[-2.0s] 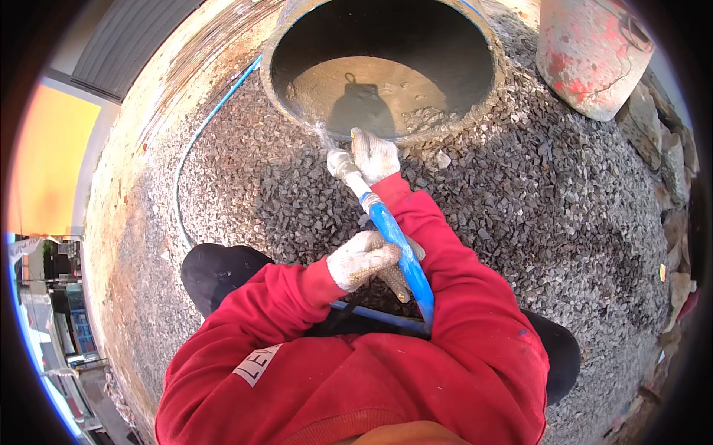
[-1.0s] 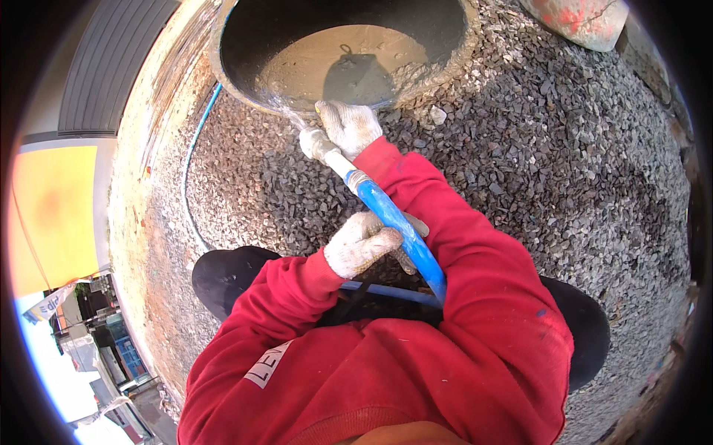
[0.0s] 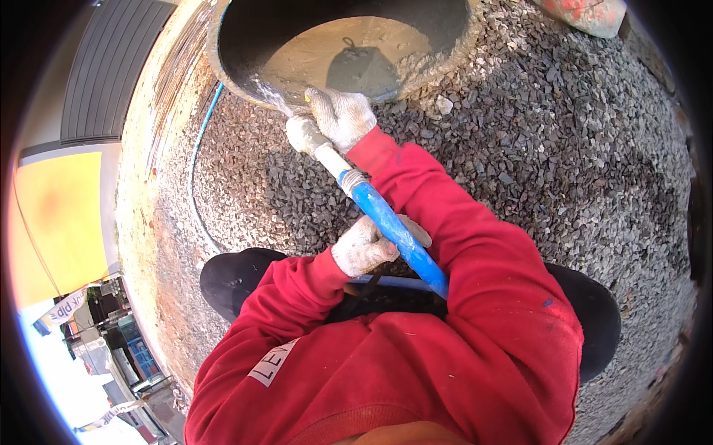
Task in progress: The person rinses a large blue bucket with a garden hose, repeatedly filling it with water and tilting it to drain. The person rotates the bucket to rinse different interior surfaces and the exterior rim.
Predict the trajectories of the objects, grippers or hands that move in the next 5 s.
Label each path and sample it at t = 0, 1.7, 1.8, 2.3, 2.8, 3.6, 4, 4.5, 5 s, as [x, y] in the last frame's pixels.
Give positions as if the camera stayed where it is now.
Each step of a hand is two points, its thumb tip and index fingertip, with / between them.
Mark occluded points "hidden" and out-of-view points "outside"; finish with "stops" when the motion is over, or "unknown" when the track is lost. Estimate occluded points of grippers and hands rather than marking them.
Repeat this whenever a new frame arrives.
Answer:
blue garden hose with valve nozzle: [371, 202] [400, 120] [395, 128] [371, 133] [387, 126] [488, 159] [483, 137] [463, 133] [441, 121]
left hand: [391, 252]/[421, 238] [408, 281]/[405, 263] [405, 288]/[400, 270] [400, 284]/[396, 263] [375, 279]/[374, 257] [285, 283]/[285, 258] [359, 276]/[347, 269] [353, 274]/[345, 259] [354, 273]/[344, 260]
right hand: [307, 97]/[305, 97] [366, 61]/[363, 57] [353, 72]/[351, 70] [332, 73]/[337, 64] [367, 58]/[376, 50] [459, 93]/[468, 55] [443, 64]/[448, 34] [413, 57]/[416, 26] [390, 64]/[391, 28]

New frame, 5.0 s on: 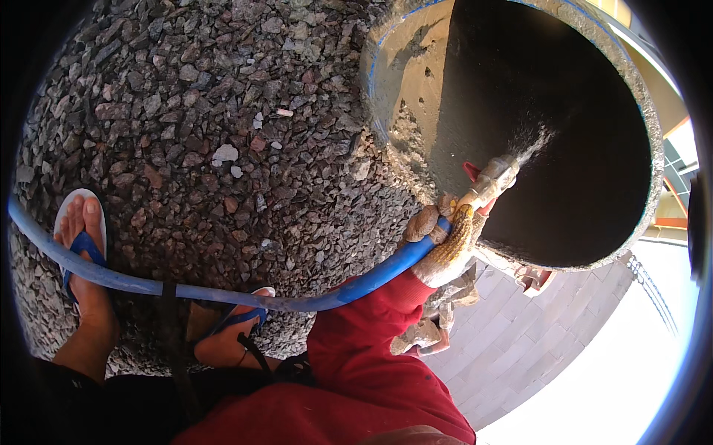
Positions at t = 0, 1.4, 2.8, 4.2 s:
blue garden hose with valve nozzle: [403, 258] [388, 282] [387, 277] [382, 283]
right hand: [466, 212]/[490, 192] [446, 218]/[456, 188] [439, 223]/[445, 200] [454, 250]/[470, 229]

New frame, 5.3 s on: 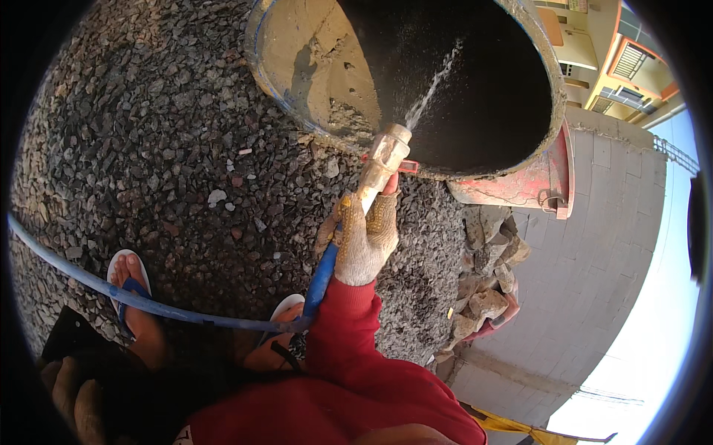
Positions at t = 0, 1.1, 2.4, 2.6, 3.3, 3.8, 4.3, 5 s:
blue garden hose with valve nozzle: [322, 276] [417, 362] [390, 370] [387, 367] [377, 363] [381, 360] [378, 358] [365, 352]
right hand: [352, 199]/[392, 167] [455, 289]/[468, 262] [416, 300]/[415, 279] [413, 300]/[424, 271] [398, 290]/[395, 271] [400, 291]/[401, 269] [395, 288]/[397, 265] [378, 278]/[380, 255]

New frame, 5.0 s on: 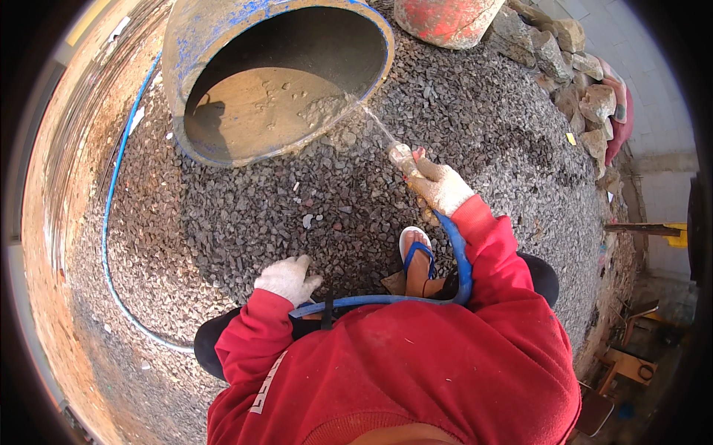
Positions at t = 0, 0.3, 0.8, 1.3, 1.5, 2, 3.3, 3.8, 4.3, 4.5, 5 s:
blue garden hose with valve nozzle: [456, 238] [459, 234] [450, 237] [431, 242] [430, 241] [423, 242] [419, 252] [414, 257] [416, 263] [416, 264] [409, 222]
right hand: [409, 180]/[407, 161] [423, 172]/[425, 147] [398, 173]/[396, 179] [370, 202]/[369, 204] [371, 197]/[371, 199] [358, 207]/[354, 203] [346, 224]/[336, 200] [335, 232]/[320, 198] [334, 231]/[308, 189] [338, 227]/[312, 182] [330, 198]/[315, 181]

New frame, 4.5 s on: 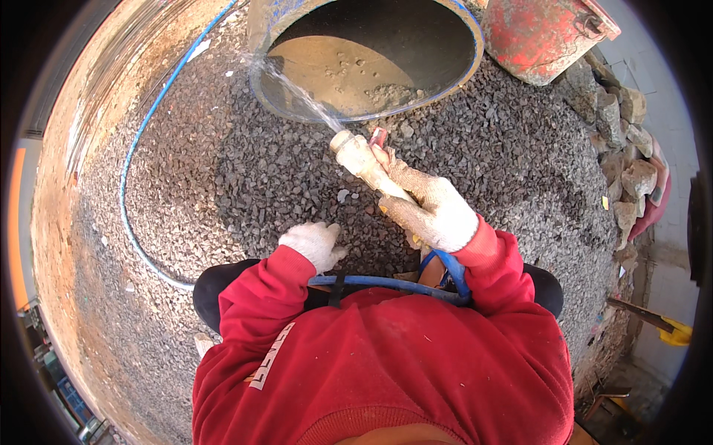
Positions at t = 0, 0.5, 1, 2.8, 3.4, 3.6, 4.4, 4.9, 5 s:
blue garden hose with valve nozzle: [450, 263] [447, 224] [488, 182] [514, 113] [512, 125] [514, 127] [503, 143] [498, 148] [499, 150]
left hand: [342, 251]/[330, 236] [350, 247]/[336, 233] [364, 243]/[354, 227] [390, 241]/[382, 228] [390, 241]/[382, 228] [379, 238]/[380, 229] [386, 239]/[377, 225] stops
right hand: [388, 204]/[376, 155] [382, 177]/[370, 157] [427, 127]/[439, 136] [431, 107]/[433, 105] [431, 119]/[431, 114] [428, 115]/[437, 109] [412, 117]/[431, 121] [410, 120]/[430, 125] [413, 111]/[438, 120]

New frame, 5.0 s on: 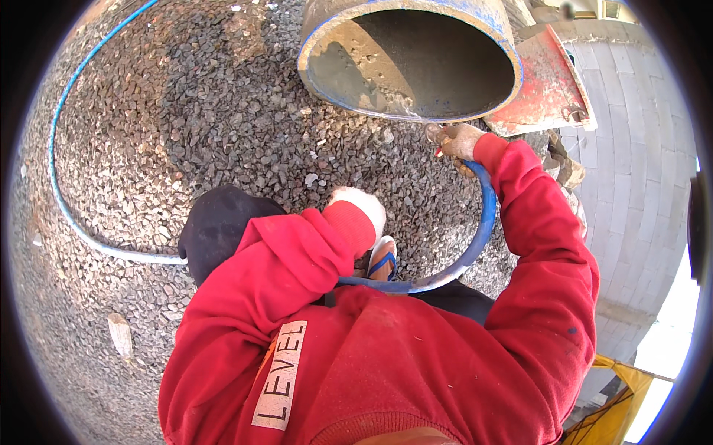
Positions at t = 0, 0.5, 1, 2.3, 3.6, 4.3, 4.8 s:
blue garden hose with valve nozzle: [487, 186] [485, 187] [485, 184] [397, 186] [376, 159] [368, 152] [384, 144]
left hand: [372, 236]/[362, 221] [371, 236]/[363, 221] [372, 236]/[363, 221] [401, 215]/[396, 236] [366, 177]/[364, 208] [351, 162]/[349, 205] [365, 162]/[366, 204]
right hand: [431, 129]/[439, 142] [427, 149]/[427, 146] [423, 134]/[431, 139] [411, 134]/[405, 135] [406, 127]/[403, 128] [407, 117]/[403, 118] [422, 103]/[419, 105]

